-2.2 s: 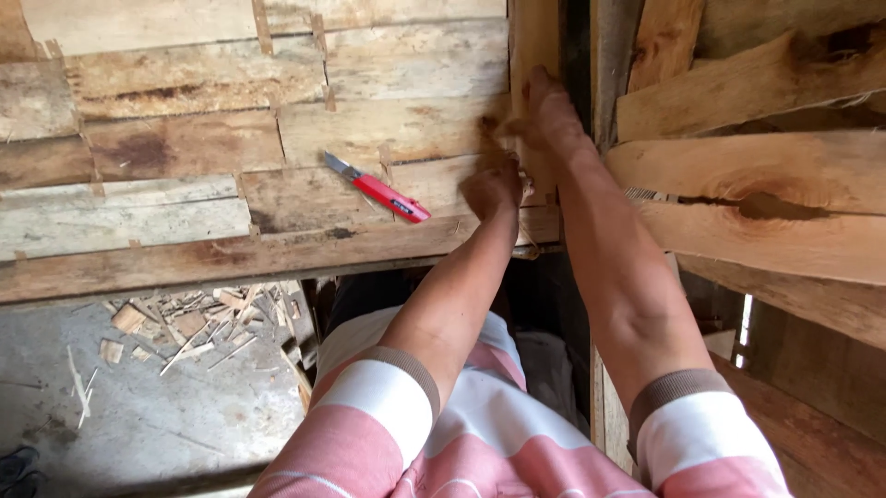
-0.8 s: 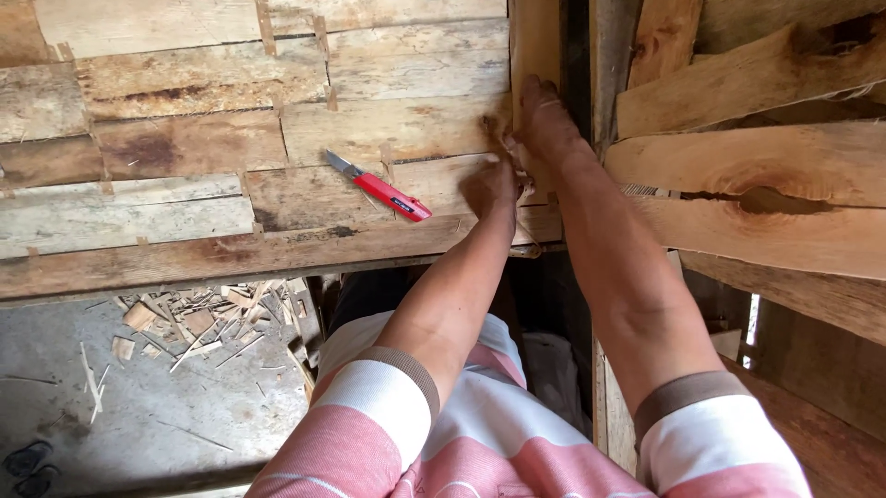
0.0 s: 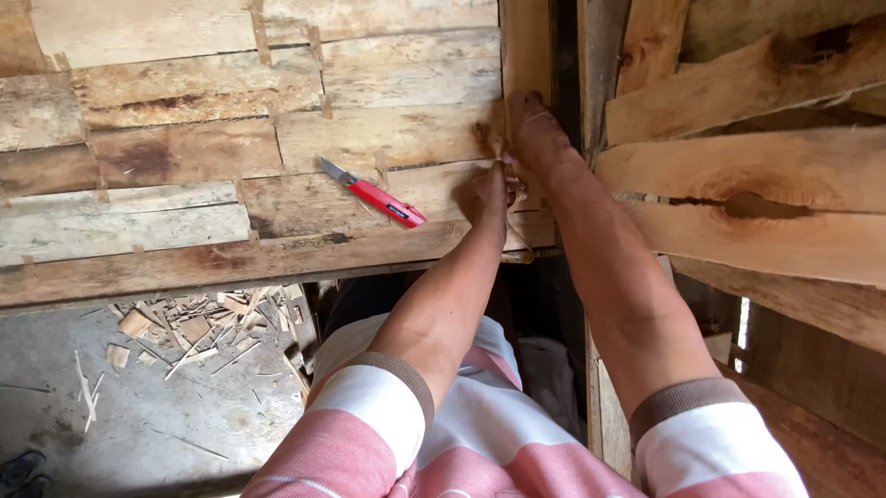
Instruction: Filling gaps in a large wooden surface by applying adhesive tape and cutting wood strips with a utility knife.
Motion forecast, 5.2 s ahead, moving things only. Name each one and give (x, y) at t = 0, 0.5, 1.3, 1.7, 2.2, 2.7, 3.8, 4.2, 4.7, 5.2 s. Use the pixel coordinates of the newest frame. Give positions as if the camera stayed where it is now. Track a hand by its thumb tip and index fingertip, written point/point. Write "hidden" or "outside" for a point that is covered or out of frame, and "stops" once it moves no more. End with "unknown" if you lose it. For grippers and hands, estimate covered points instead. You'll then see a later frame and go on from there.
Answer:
red utility knife: (374, 194) (374, 194) (521, 125) (571, 168) (558, 153) (561, 152) (552, 139) (430, 171) (416, 181) (416, 181)
strip of brown adhesive tape: (508, 172) (529, 184) (529, 187) (529, 188) (531, 183) (535, 183) (503, 208) (301, 183) (277, 155) (335, 119)
left hand: (498, 159)/(512, 166) (521, 161)/(523, 168) (522, 167)/(515, 174) (527, 163)/(525, 165) (526, 160)/(529, 159) (530, 160)/(533, 158) (491, 167)/(498, 167) (273, 158)/(277, 152) (250, 129)/(255, 123) (296, 94)/(323, 88)
right hand: (514, 146)/(524, 102) (388, 191)/(388, 158) (509, 150)/(534, 109) (549, 191)/(582, 159) (570, 170)/(567, 143) (575, 167)/(568, 140) (552, 161)/(561, 128) (438, 175)/(433, 149) (529, 140)/(576, 116) (511, 165)/(551, 128)

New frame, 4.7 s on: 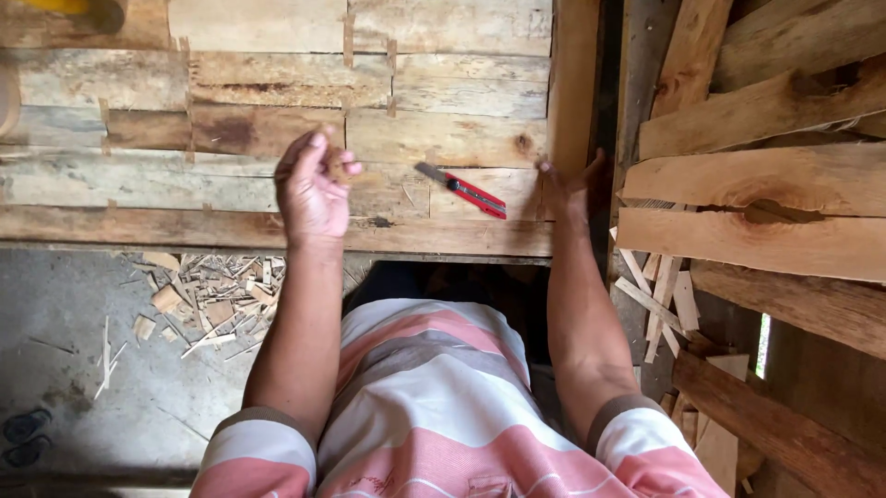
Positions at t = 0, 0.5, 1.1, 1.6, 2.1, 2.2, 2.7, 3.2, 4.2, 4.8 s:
strip of brown adhesive tape: (336, 162) (388, 136) (478, 162) (469, 160) (533, 179) (533, 171) (543, 157) (529, 152) (534, 153) (537, 158)
left hand: (318, 137)/(322, 133) (358, 111)/(381, 108) (439, 149)/(478, 146) (424, 128)/(486, 153) (377, 51)/(424, 54) (471, 127)/(486, 110) (545, 180)/(549, 179) (529, 149)/(531, 152) (408, 93)/(417, 102) (517, 120)/(525, 132)
right hand: (553, 170)/(599, 152) (536, 191)/(575, 160) (489, 148)/(484, 128) (493, 155)/(491, 157) (546, 170)/(540, 178) (560, 161)/(555, 170) (558, 101)/(556, 115) (534, 116)/(524, 109) (528, 117)/(552, 80) (557, 121)/(571, 103)

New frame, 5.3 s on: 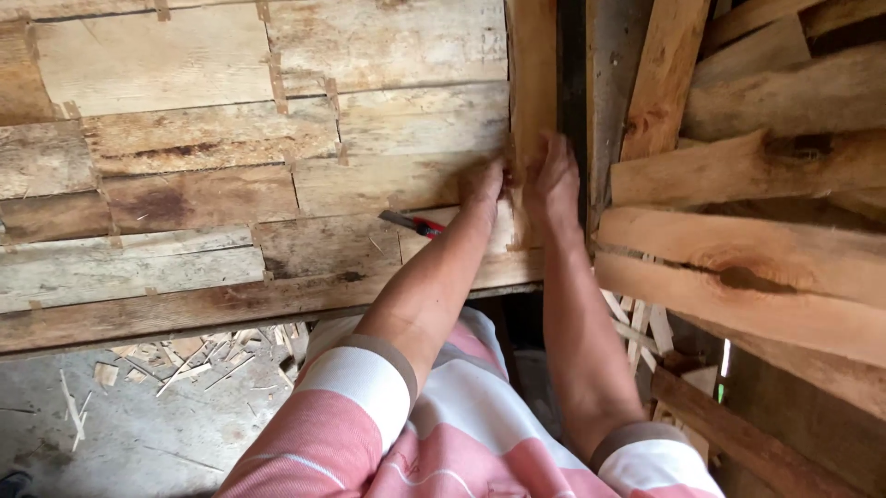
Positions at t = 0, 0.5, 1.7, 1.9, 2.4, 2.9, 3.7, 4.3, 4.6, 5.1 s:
red utility knife: (424, 227) (424, 227) (506, 293) (535, 247) (542, 158) (548, 156) (545, 155) (542, 163) (444, 195) (427, 230)
strip of brown adhesive tape: (512, 183) (510, 200) (505, 197) (506, 191) (510, 196) (512, 202) (514, 202) (476, 176) (301, 157) (374, 220)
left hand: (503, 155)/(507, 165) (508, 159)/(506, 156) (504, 164)/(503, 160) (506, 162)/(503, 158) (509, 166)/(507, 164) (513, 169)/(512, 164) (514, 168)/(510, 163) (461, 141)/(459, 137) (291, 139)/(289, 138) (357, 210)/(374, 202)
right hand: (532, 156)/(542, 135) (428, 273)/(430, 235) (510, 303)/(507, 282) (533, 258)/(545, 234) (550, 181)/(553, 152) (555, 168)/(551, 142) (554, 167)/(547, 144) (538, 167)/(541, 151) (455, 192)/(451, 190) (439, 208)/(435, 197)

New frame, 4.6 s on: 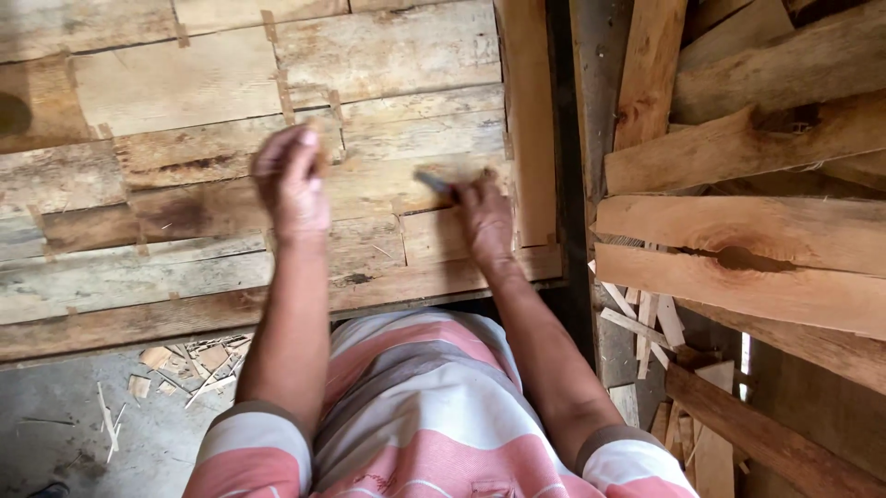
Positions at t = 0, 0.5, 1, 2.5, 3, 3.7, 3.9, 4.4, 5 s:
red utility knife: (453, 192) (434, 224) stops
strip of brown adhesive tape: (320, 149) (385, 206) (426, 200) (497, 228) (524, 185) (503, 129) (500, 128) (500, 116) (500, 113)
left hand: (311, 133)/(310, 132) (369, 196)/(385, 190) (409, 200)/(426, 194) (484, 155)/(480, 113) (509, 181)/(521, 180) (504, 151)/(488, 117) (499, 149)/(484, 117) (501, 124)/(487, 116) (503, 129)/(483, 107)
right hand: (463, 189)/(459, 187) (446, 198)/(442, 188) (436, 191)/(437, 185) (559, 252)/(553, 246) (554, 178)/(555, 178) (508, 105)/(507, 105) (503, 105)/(501, 105) (502, 91)/(499, 87) (509, 88)/(498, 86)

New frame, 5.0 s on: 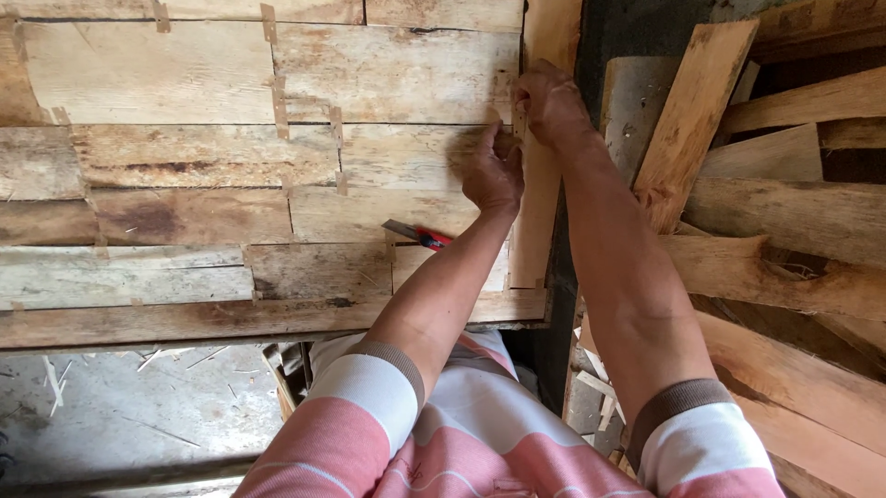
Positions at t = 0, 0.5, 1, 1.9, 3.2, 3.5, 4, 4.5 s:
strip of brown adhesive tape: (516, 130) (517, 130) (522, 131) (522, 132) (513, 202) (511, 205) stops
left hand: (518, 148)/(499, 122) (521, 147)/(496, 120) (523, 145)/(518, 117) (515, 145)/(520, 129) (513, 149)/(498, 147) stops
right hand: (529, 102)/(518, 99) (518, 105)/(520, 100) (518, 101)/(525, 82) (515, 102)/(540, 84) (517, 111)/(538, 110) (512, 117)/(541, 112) (512, 117)/(535, 116) (535, 126)/(544, 117)

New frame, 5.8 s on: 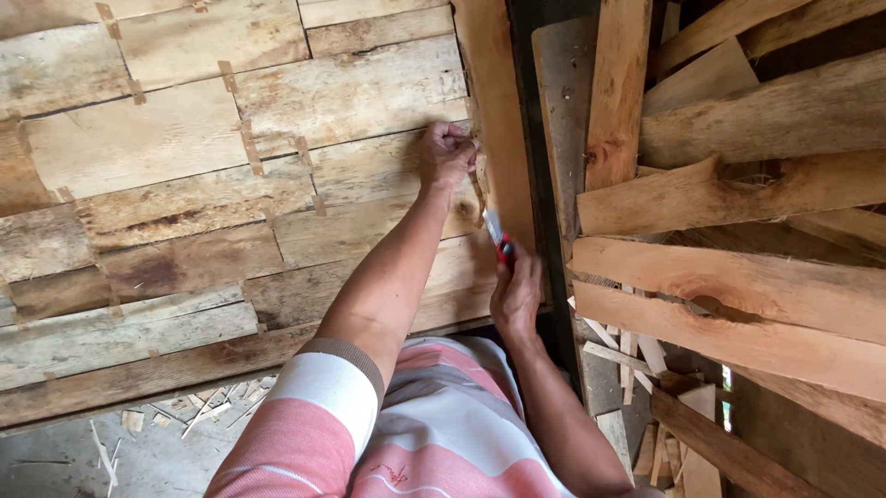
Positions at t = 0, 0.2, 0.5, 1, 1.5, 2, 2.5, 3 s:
red utility knife: (503, 246) (514, 199) (516, 154) (509, 139) (513, 142) (510, 149) (428, 240) (428, 242)
strip of brown adhesive tape: (479, 183) (477, 186) (474, 183) (472, 184) (472, 185) (479, 181) (315, 181) (281, 223)
left hand: (473, 141)/(462, 135) (473, 140)/(460, 133) (474, 142)/(462, 135) (472, 141)/(463, 137) (474, 139)/(462, 136) (473, 139)/(463, 137) (296, 154)/(281, 155) (273, 209)/(257, 210)
right hand: (502, 264)/(511, 238) (510, 214)/(523, 192) (520, 178)/(534, 145) (522, 174)/(530, 138) (521, 162)/(521, 123) (523, 169)/(523, 140) (446, 243)/(435, 225) (470, 119)/(494, 124)

